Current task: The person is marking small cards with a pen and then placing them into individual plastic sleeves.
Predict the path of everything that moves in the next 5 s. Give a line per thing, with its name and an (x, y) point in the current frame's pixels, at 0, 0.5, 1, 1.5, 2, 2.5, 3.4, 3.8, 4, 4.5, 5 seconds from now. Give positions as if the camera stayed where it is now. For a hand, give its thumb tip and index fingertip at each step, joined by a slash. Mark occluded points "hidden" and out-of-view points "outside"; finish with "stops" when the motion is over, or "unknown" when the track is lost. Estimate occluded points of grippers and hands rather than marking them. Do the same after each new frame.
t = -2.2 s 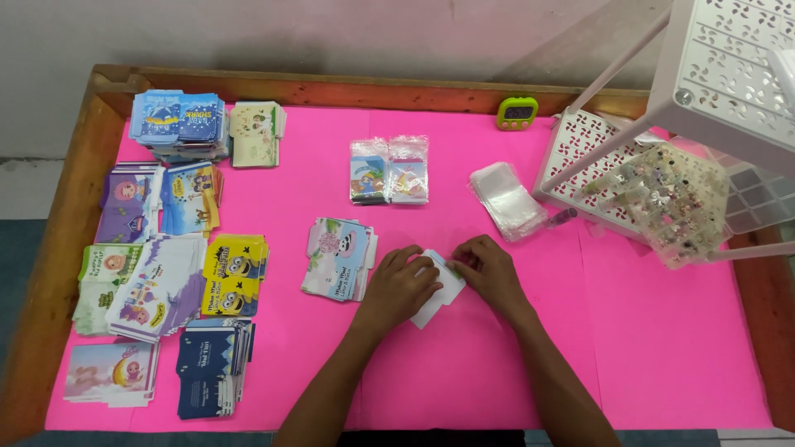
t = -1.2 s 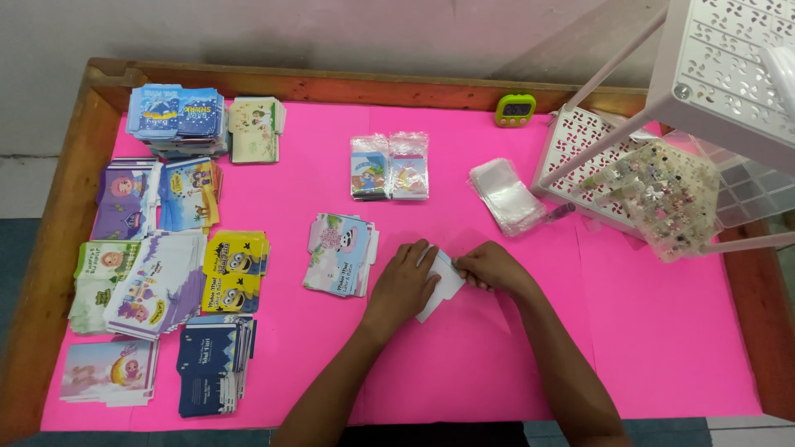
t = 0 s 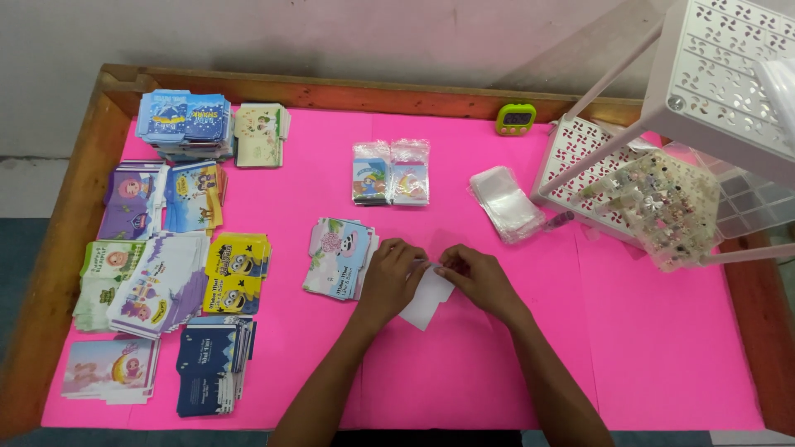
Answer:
small printed paper envelope card with white inside: (425, 296) (423, 304) (429, 305) (430, 275) (425, 281) (426, 287) (426, 291) (429, 292) (429, 296) (427, 300) (429, 307)
left hand: (428, 263)/(426, 255) (427, 265)/(426, 265) (428, 265)/(427, 264) (428, 263)/(417, 238) (421, 260)/(422, 253) (416, 261)/(426, 257) (427, 269)/(428, 263) (428, 273)/(431, 266) (434, 271)/(436, 266) (429, 266)/(435, 269) (433, 272)/(435, 275)
right hand: (440, 275)/(441, 263) (436, 275)/(442, 281) (447, 282)/(455, 288) (449, 259)/(448, 252) (448, 265)/(445, 249) (453, 266)/(446, 257) (443, 269)/(442, 262) (442, 270)/(442, 263) (441, 274)/(440, 266) stops

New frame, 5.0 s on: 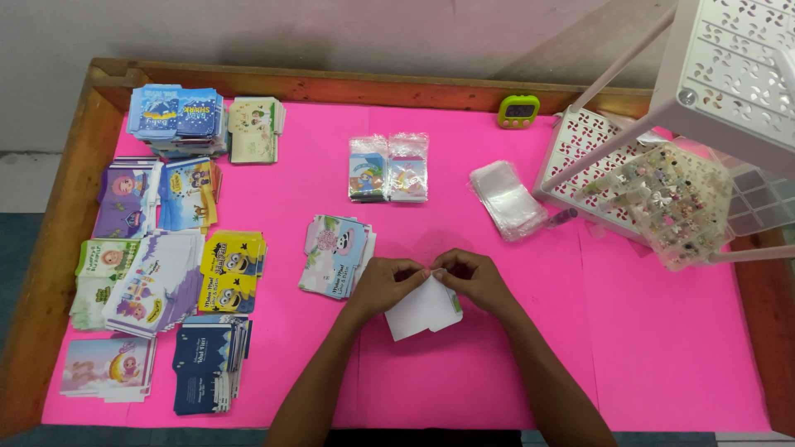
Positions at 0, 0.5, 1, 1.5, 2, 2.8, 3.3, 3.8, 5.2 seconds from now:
small printed paper envelope card with white inside: (424, 307) (424, 302) (428, 298) (426, 296) (429, 302) (429, 303) (428, 304) (430, 307) (432, 289)
right hand: (435, 277)/(432, 268) (446, 266)/(433, 259) (437, 270)/(434, 265) (438, 264)/(435, 265) (441, 262)/(436, 264) (438, 266)/(433, 268) (438, 263)/(434, 265) (437, 264)/(434, 267) (451, 253)/(444, 256)

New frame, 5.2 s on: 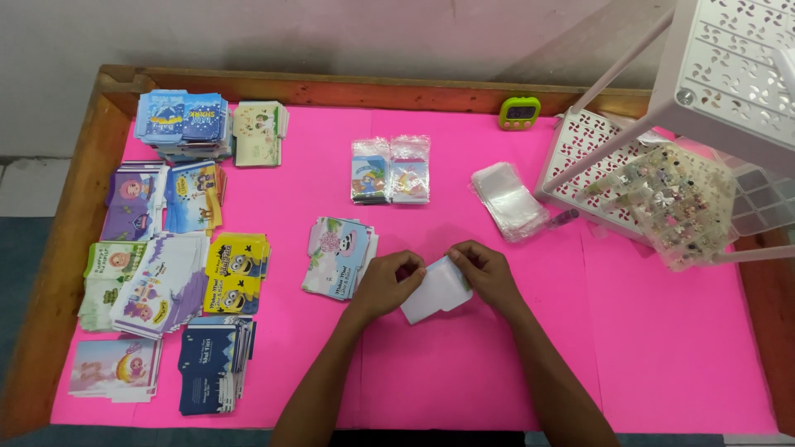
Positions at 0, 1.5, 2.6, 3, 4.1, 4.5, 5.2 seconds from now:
small printed paper envelope card with white inside: (435, 289) (431, 306) (428, 310) (424, 311) (446, 234) (443, 231) (423, 240)
left hand: (423, 270)/(426, 270) (431, 278)/(430, 280) (429, 283)/(428, 284) (428, 288)/(428, 287) (440, 268)/(417, 236) (431, 264)/(421, 242) (413, 253)/(418, 240)
right hand: (453, 253)/(447, 256) (453, 281)/(454, 288) (452, 289)/(454, 296) (450, 280)/(443, 276) (453, 252)/(459, 254) (452, 248)/(462, 251) (454, 256)/(449, 246)

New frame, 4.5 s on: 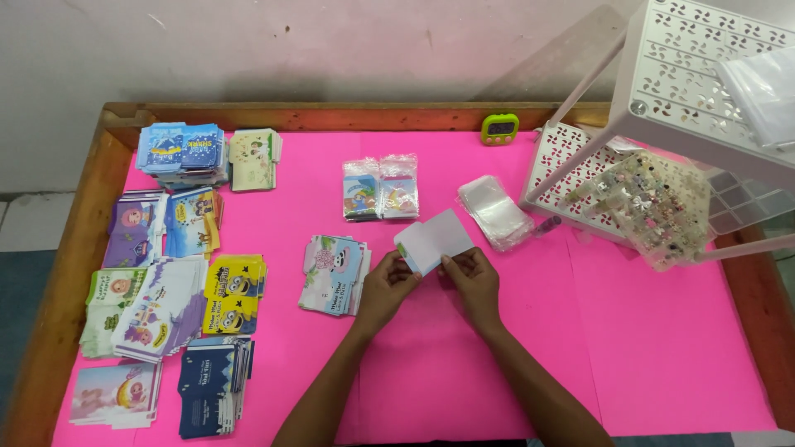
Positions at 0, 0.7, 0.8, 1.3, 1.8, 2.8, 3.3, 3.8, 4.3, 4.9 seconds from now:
small printed paper envelope card with white inside: (432, 242) (413, 252) (411, 253) (423, 261) (428, 259) (425, 254) (425, 257) (428, 261) (432, 266) (434, 267)
left hand: (422, 274)/(412, 253) (404, 264)/(409, 252) (418, 264)/(408, 249) (416, 268)/(420, 262) (421, 270)/(417, 263) (413, 265)/(410, 262) (412, 267)/(409, 263) (416, 270)/(415, 268) stops
right hand: (441, 258)/(451, 260) (444, 265)/(438, 255) (442, 267)/(434, 259) (426, 271)/(429, 259) (431, 270)/(435, 257) (432, 270)/(435, 258) (434, 274)/(439, 261) (436, 269)/(439, 262) (432, 266)/(433, 262) (432, 265)/(437, 268)

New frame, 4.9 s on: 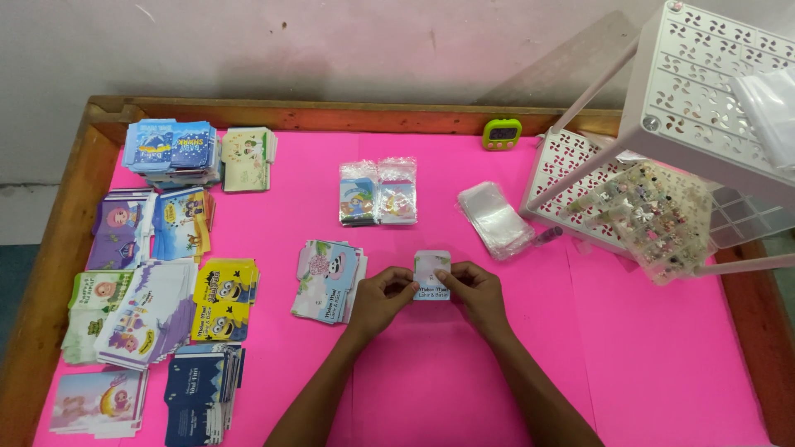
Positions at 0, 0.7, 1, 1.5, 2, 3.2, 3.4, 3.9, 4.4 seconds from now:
small printed paper envelope card with white inside: (432, 276) (434, 279) (434, 280) (435, 282) (435, 279) (420, 313) (420, 314) (420, 276) (417, 273)
left hand: (418, 284)/(417, 280) (419, 285)/(418, 282) (419, 285)/(418, 281) (420, 287)/(418, 283) (420, 284)/(418, 282) (422, 285)/(419, 282) (420, 283)/(419, 284) (420, 274)/(409, 263) (413, 272)/(406, 262)
right hand: (431, 274)/(435, 276) (438, 269)/(441, 269) (441, 270)/(444, 274) (440, 270)/(444, 278) (436, 268)/(435, 261) (426, 291)/(415, 294) (426, 291)/(415, 297) (430, 279)/(431, 281) (427, 286)/(430, 275)

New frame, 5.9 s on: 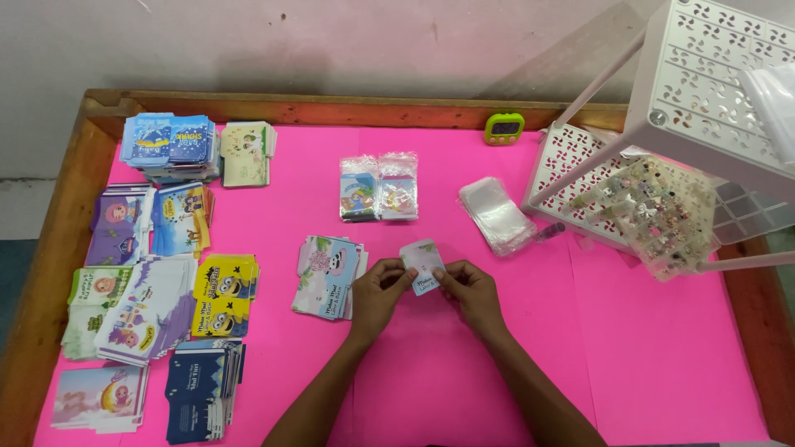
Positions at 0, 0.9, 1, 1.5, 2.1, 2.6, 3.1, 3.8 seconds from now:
small printed paper envelope card with white inside: (424, 266) (422, 266) (423, 268) (422, 267) (435, 278) (437, 280) (438, 282) (422, 306)
left hand: (416, 270)/(410, 266) (420, 272)/(409, 267) (419, 273)/(409, 270) (418, 273)/(408, 270) (428, 282)/(419, 278) (432, 287)/(421, 282) (434, 289)/(423, 282) (427, 280)/(423, 276)
right hand: (434, 274)/(438, 276) (432, 274)/(436, 274) (433, 274)/(437, 273) (437, 273)/(438, 272) (442, 267)/(438, 269) (450, 263)/(442, 270) (443, 267)/(440, 268) (425, 287)/(421, 284)

